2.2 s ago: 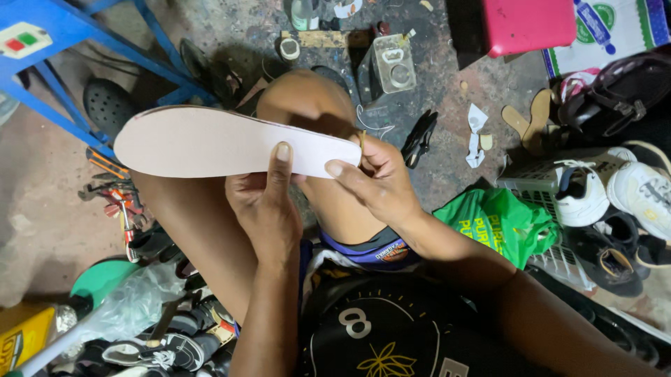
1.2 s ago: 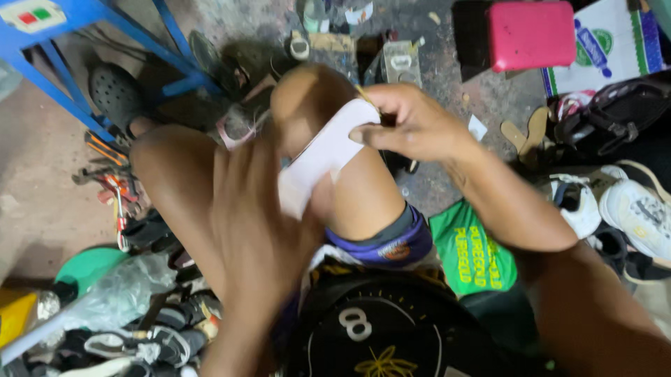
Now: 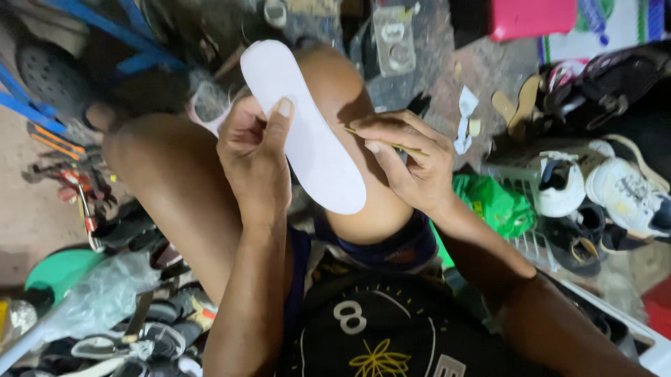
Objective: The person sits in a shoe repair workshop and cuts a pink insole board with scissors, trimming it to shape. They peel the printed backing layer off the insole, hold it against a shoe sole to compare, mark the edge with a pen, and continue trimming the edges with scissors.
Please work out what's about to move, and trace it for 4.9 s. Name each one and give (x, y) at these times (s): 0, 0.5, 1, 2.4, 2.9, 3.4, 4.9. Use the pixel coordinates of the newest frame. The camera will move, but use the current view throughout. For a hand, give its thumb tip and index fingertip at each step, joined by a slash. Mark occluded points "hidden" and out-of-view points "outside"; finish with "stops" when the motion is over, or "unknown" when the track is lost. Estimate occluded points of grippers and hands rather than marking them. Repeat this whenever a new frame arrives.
plain white insole template: (304, 128) (304, 133) (303, 133) (301, 136) (316, 168) (317, 168) (307, 149)
thin yellowish pen: (388, 143) (362, 127) hidden hidden (357, 141) hidden (369, 155)
left hand: (285, 104)/(287, 109) (286, 111)/(285, 117) (286, 110)/(283, 116) (286, 116)/(285, 120) (300, 141)/(299, 142) (303, 141)/(301, 143) (292, 125)/(289, 128)
right hand: (373, 141)/(365, 129) (342, 126)/(333, 114) (354, 152)/(342, 141) (342, 132)/(329, 123) (344, 143)/(335, 133) (325, 87)/(314, 79) (351, 150)/(341, 142)

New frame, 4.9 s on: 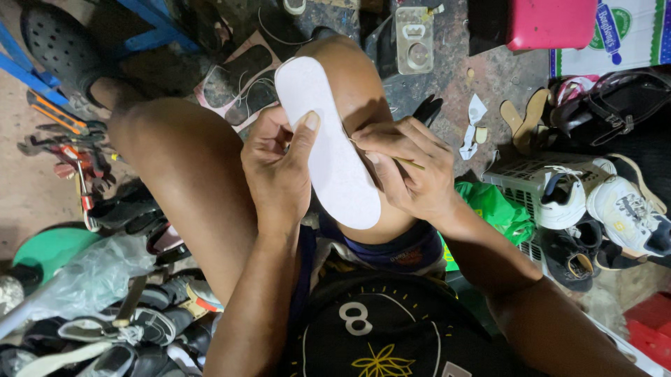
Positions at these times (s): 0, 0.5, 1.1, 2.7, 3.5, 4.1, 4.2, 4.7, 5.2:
plain white insole template: (327, 143) (320, 142) (322, 149) (268, 170) stops
pink printed insole board: hidden hidden (355, 152) (153, 67) outside outside outside outside outside
orange-handled scissors: (280, 117) (280, 117) (280, 117) (280, 117) (285, 125) (288, 129) (291, 124) (321, 15) (360, 35)
left hand: (312, 118)/(309, 120) (304, 117)/(303, 122) (304, 133)/(311, 112) (37, 15)/(65, 59) (102, 2)/(117, 17) outside outside outside outside
right hand: (371, 148)/(363, 139) (389, 182)/(381, 176) (372, 178)/(381, 189) (231, 7)/(236, 23) (256, 124)/(266, 124) (264, 114)/(269, 118) (264, 110)/(273, 125) (317, 22)/(311, 42) (365, 86)/(348, 73)

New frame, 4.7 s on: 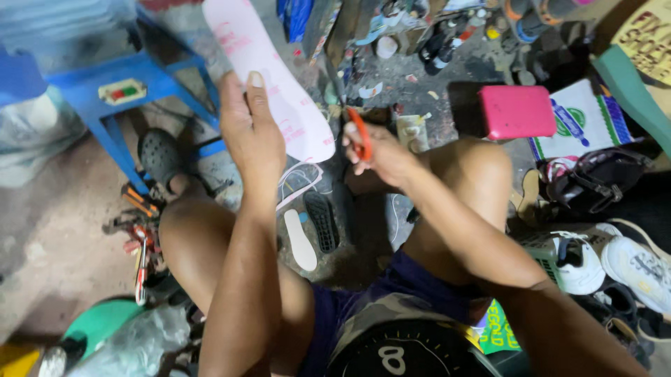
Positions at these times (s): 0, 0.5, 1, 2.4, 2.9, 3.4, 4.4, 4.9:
pink printed insole board: (269, 79) (298, 54) (311, 66) (314, 77) (319, 85) (313, 84) (315, 84) (319, 88)
orange-handled scissors: (349, 117) (376, 120) (368, 130) (366, 142) (372, 143) (368, 138) (372, 143) (374, 140)
left hand: (255, 76)/(259, 78) (284, 56)/(285, 51) (303, 72)/(301, 69) (308, 85)/(304, 81) (315, 94)/(312, 90) (306, 88)/(303, 83) (309, 88)/(306, 87) (313, 92)/(309, 88)
right hand: (344, 124)/(339, 136) (380, 156)/(367, 153) (368, 171)/(359, 165) (363, 178)/(364, 173) (375, 174)/(370, 176) (372, 172)/(367, 176) (371, 180)/(373, 182) (378, 182)/(364, 182)

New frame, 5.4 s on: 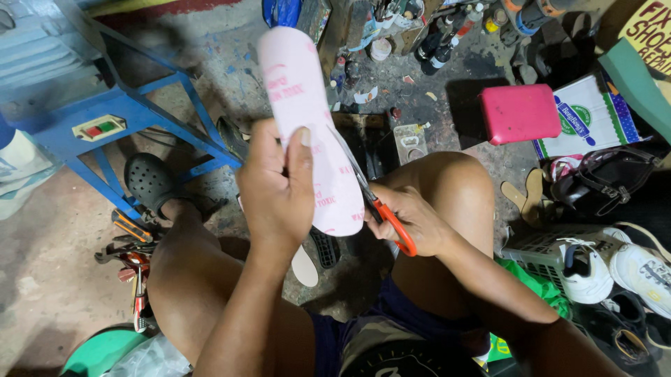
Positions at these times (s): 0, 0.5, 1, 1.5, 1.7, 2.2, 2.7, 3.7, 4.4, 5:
pink printed insole board: (309, 132) (318, 138) (319, 146) (320, 149) (332, 153) (338, 160) (340, 164) (351, 177) (359, 184) (347, 193)
orange-handled scissors: (370, 196) (372, 194) (373, 199) (372, 197) (380, 198) (382, 194) (391, 205) (391, 209) (367, 156) (359, 157)
left hand: (303, 136)/(299, 132) (311, 139)/(309, 135) (311, 147)/(309, 158) (313, 149)/(313, 153) (324, 154)/(319, 159) (323, 151)/(333, 144) (327, 158)/(330, 153) (340, 155)/(341, 149) (347, 161)/(348, 147) (325, 150)/(329, 141)
right hand: (370, 229)/(367, 216) (377, 225)/(366, 216) (376, 221)/(361, 213) (381, 221)/(357, 212) (380, 218)/(354, 202) (391, 224)/(379, 213) (385, 218)/(354, 188) (391, 224)/(352, 185) (379, 222)/(356, 185) (363, 227)/(347, 200)

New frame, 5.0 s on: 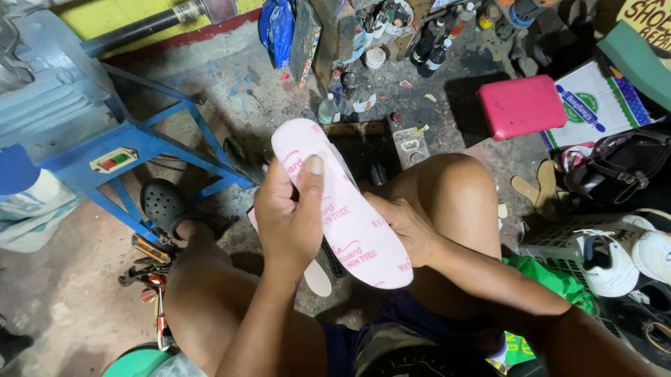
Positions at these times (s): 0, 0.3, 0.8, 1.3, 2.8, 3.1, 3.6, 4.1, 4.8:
pink printed insole board: (341, 203) (346, 208) (351, 207) (349, 199) (309, 190) (278, 176) (255, 169) (249, 178) (250, 181)
orange-handled scissors: (354, 167) (351, 168) (384, 181) (391, 174) (407, 143) (393, 159) (358, 181) (351, 182) (353, 185)
left hand: (316, 164)/(320, 155) (323, 167)/(324, 152) (339, 174)/(337, 161) (346, 171)/(346, 168) (374, 184)/(379, 182) (343, 160)/(349, 159) (316, 139)/(324, 138) (314, 144)/(324, 140) (314, 149)/(323, 146)
right hand: (362, 234)/(346, 209) (363, 248)/(345, 197) (392, 203)/(370, 199) (393, 202)/(369, 190) (380, 178)/(389, 181) (381, 188)/(373, 186) (364, 207)/(344, 201) (356, 208)/(341, 202) (354, 216)/(349, 201)

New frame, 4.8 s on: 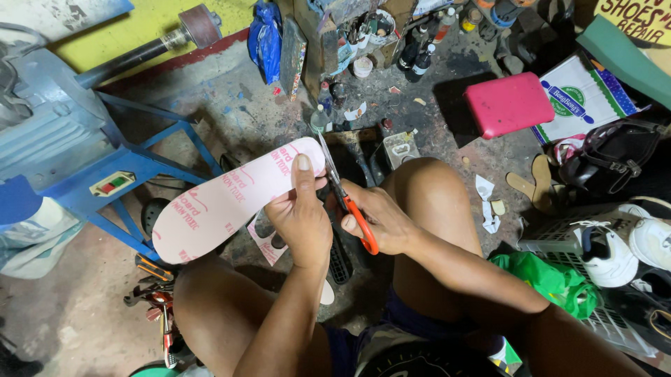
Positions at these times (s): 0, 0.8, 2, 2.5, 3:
orange-handled scissors: (341, 193) (339, 192) (349, 194) (353, 196) (356, 197)
left hand: (301, 161)/(310, 157) (298, 162)/(308, 157) (313, 171)/(318, 166) (319, 174)/(320, 170) (323, 177)/(324, 175)
right hand: (342, 223)/(339, 208) (339, 221)/(342, 212) (350, 224)/(346, 213) (362, 226)/(345, 209) (361, 225)/(350, 211)

